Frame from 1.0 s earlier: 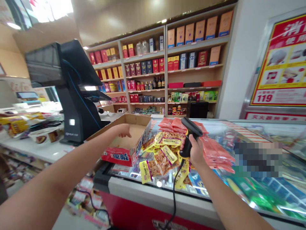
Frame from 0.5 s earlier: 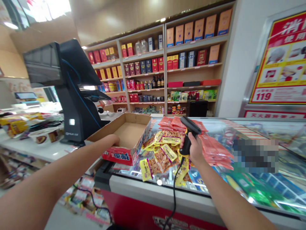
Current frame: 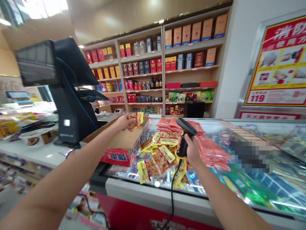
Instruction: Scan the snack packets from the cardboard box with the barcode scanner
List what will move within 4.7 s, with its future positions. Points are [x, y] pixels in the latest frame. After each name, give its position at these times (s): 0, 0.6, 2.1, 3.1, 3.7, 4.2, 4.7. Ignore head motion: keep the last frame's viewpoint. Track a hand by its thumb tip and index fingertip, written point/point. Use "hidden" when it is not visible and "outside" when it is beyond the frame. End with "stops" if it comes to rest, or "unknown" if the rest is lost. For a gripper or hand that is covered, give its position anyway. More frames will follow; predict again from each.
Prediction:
black barcode scanner: [185, 134] [182, 135] [172, 145] [194, 162] [188, 173] [182, 154] hidden
yellow snack packet: hidden [152, 134] [150, 141] hidden hidden hidden hidden
right hand: [184, 134]/[183, 138] [181, 135]/[180, 140] [169, 146]/[170, 151] [188, 157]/[191, 167] [181, 170]/[177, 170] [180, 153]/[175, 152] unknown

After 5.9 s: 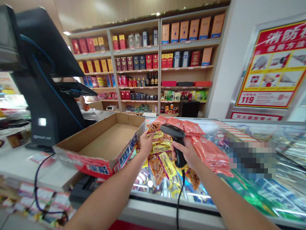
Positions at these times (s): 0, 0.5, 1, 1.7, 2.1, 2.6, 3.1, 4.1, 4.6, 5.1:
black barcode scanner: [177, 140] [175, 143] [173, 147] [172, 146] [167, 139] [149, 140] [174, 140] [174, 143] [167, 149] [167, 149]
yellow snack packet: [154, 130] [142, 134] [147, 140] [148, 140] [134, 120] [96, 148] stops
yellow snack packet: hidden hidden hidden hidden hidden hidden [144, 154] [141, 140] [142, 142] [131, 143]
left hand: [155, 132]/[154, 129] [152, 132]/[148, 137] [159, 139]/[151, 144] [158, 136]/[151, 142] [131, 126]/[128, 123] [111, 126]/[109, 121] [150, 146]/[143, 144] [149, 137]/[146, 140] [149, 138]/[145, 145] unknown
right hand: [171, 142]/[173, 149] [172, 145]/[171, 145] [169, 150]/[170, 152] [168, 149]/[169, 149] [161, 141]/[164, 144] [143, 140]/[146, 141] [168, 140]/[171, 143] [169, 144]/[169, 145] [163, 153]/[164, 155] [163, 153]/[164, 154]

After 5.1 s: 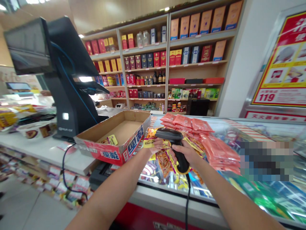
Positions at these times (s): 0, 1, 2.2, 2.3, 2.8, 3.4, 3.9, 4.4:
black barcode scanner: [175, 143] [147, 134] [181, 134] [181, 135] [181, 135] [180, 136] [162, 129] [154, 129]
yellow snack packet: [140, 138] [115, 138] stops
yellow snack packet: hidden hidden [168, 133] [168, 132] [156, 125] [157, 125] [137, 114] [105, 139]
right hand: [171, 147]/[172, 148] [141, 136]/[145, 137] [175, 134]/[177, 139] [175, 134]/[177, 139] [176, 134]/[178, 139] [174, 136]/[176, 141] [155, 129]/[158, 132] [148, 129]/[151, 132]

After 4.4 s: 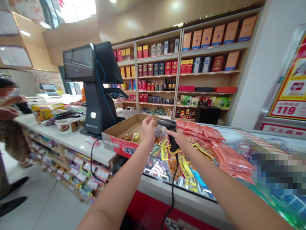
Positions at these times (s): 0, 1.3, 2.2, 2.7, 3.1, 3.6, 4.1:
black barcode scanner: [171, 131] [196, 139] [193, 142] [193, 142] [191, 141] [169, 130] [188, 135]
yellow snack packet: hidden [172, 136] [176, 137] [176, 137] [170, 132] [121, 125] [124, 136]
left hand: [153, 120]/[151, 118] [170, 131]/[170, 134] [172, 135]/[171, 133] [172, 135]/[171, 133] [167, 132]/[166, 132] [140, 120]/[136, 117] [166, 138]/[164, 134]
right hand: [165, 131]/[167, 134] [190, 139]/[192, 143] [187, 143]/[189, 148] [187, 142]/[189, 146] [184, 142]/[187, 145] [163, 131]/[166, 135] [182, 134]/[185, 139]

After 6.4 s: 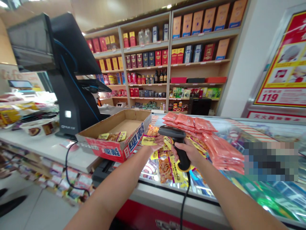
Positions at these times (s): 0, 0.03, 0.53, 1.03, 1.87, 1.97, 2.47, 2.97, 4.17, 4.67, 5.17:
black barcode scanner: [177, 142] [177, 142] [179, 139] [159, 124] [185, 134] [186, 135] [183, 139] [184, 138] [186, 135] [183, 136] [154, 123]
yellow snack packet: [151, 135] [151, 135] [155, 132] [118, 111] [100, 135] [100, 135] [100, 135] [100, 135] [100, 135] [100, 135] hidden
yellow snack packet: hidden hidden hidden hidden hidden hidden hidden hidden [158, 128] [155, 124] [99, 117]
left hand: [157, 131]/[157, 137] [157, 131]/[157, 137] [159, 129]/[158, 132] [121, 115]/[118, 110] unknown
right hand: [173, 144]/[173, 145] [174, 145]/[173, 145] [175, 139]/[175, 141] [151, 124]/[155, 128] [178, 133]/[181, 139] [179, 134]/[182, 141] [176, 138]/[179, 143] [177, 137]/[180, 143] [180, 136]/[181, 141] [177, 136]/[179, 141] [147, 126]/[152, 131]

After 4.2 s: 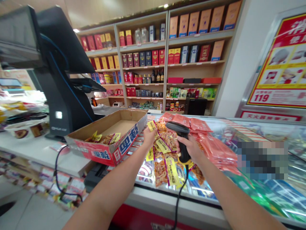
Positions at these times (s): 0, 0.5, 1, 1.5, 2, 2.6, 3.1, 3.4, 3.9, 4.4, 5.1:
black barcode scanner: [182, 136] [179, 137] [149, 125] [174, 129] [184, 135] [183, 139] [183, 138] [183, 138] [168, 128] [139, 127] [185, 133]
yellow snack packet: [154, 128] [151, 124] [92, 118] [92, 137] stops
yellow snack packet: hidden hidden hidden [166, 136] [172, 140] [164, 133] [165, 134] [165, 133] [140, 113] [110, 138] [110, 138]
left hand: [159, 128]/[156, 127] [154, 124]/[152, 124] [107, 113]/[107, 113] [165, 136]/[161, 130] [169, 145]/[165, 138] [161, 129]/[159, 127] [161, 129]/[159, 127] [161, 129]/[159, 127] [139, 114]/[135, 112] [104, 117]/[93, 109] [162, 146]/[155, 139]
right hand: [175, 137]/[177, 142] [172, 137]/[175, 142] [141, 128]/[147, 132] [166, 130]/[170, 133] [177, 135]/[180, 141] [176, 138]/[179, 144] [177, 138]/[179, 144] [176, 138]/[179, 145] [160, 130]/[164, 134] [129, 129]/[136, 133] [178, 132]/[181, 137]

